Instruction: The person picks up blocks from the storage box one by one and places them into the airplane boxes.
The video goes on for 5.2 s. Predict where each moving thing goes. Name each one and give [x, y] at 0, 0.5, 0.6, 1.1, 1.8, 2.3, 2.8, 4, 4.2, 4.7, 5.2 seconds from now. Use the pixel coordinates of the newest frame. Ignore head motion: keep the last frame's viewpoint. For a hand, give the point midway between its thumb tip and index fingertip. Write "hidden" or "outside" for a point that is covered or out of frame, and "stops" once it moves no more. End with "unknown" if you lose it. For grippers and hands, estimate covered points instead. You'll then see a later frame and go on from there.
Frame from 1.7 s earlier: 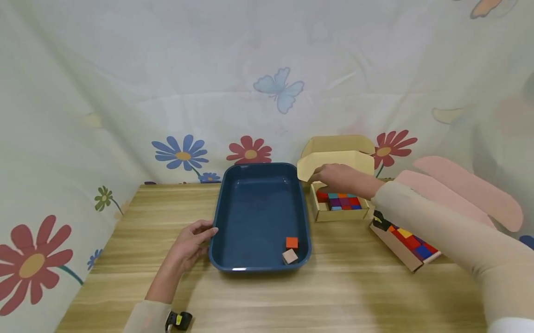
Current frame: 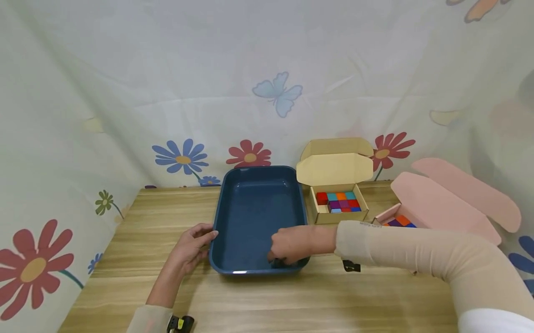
right hand: [273, 259] [276, 240] [280, 233] [303, 194] [320, 191] [315, 204] [313, 204] [293, 219] [284, 237] [278, 254] [281, 250]

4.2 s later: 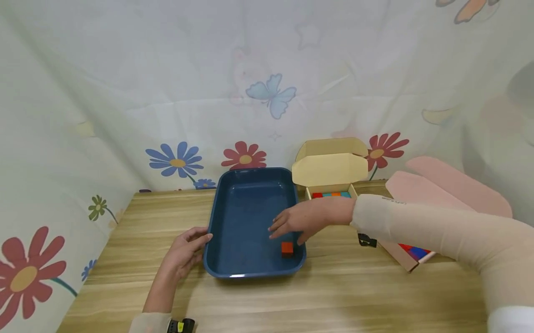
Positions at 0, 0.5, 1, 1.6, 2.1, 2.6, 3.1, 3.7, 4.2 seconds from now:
orange cube block: [287, 249] hidden hidden [283, 221] [306, 193] [321, 190] [325, 197] [321, 210] hidden
right hand: [280, 239] [274, 256] [277, 252] [276, 224] [300, 198] [312, 194] [317, 201] [314, 210] [313, 212]

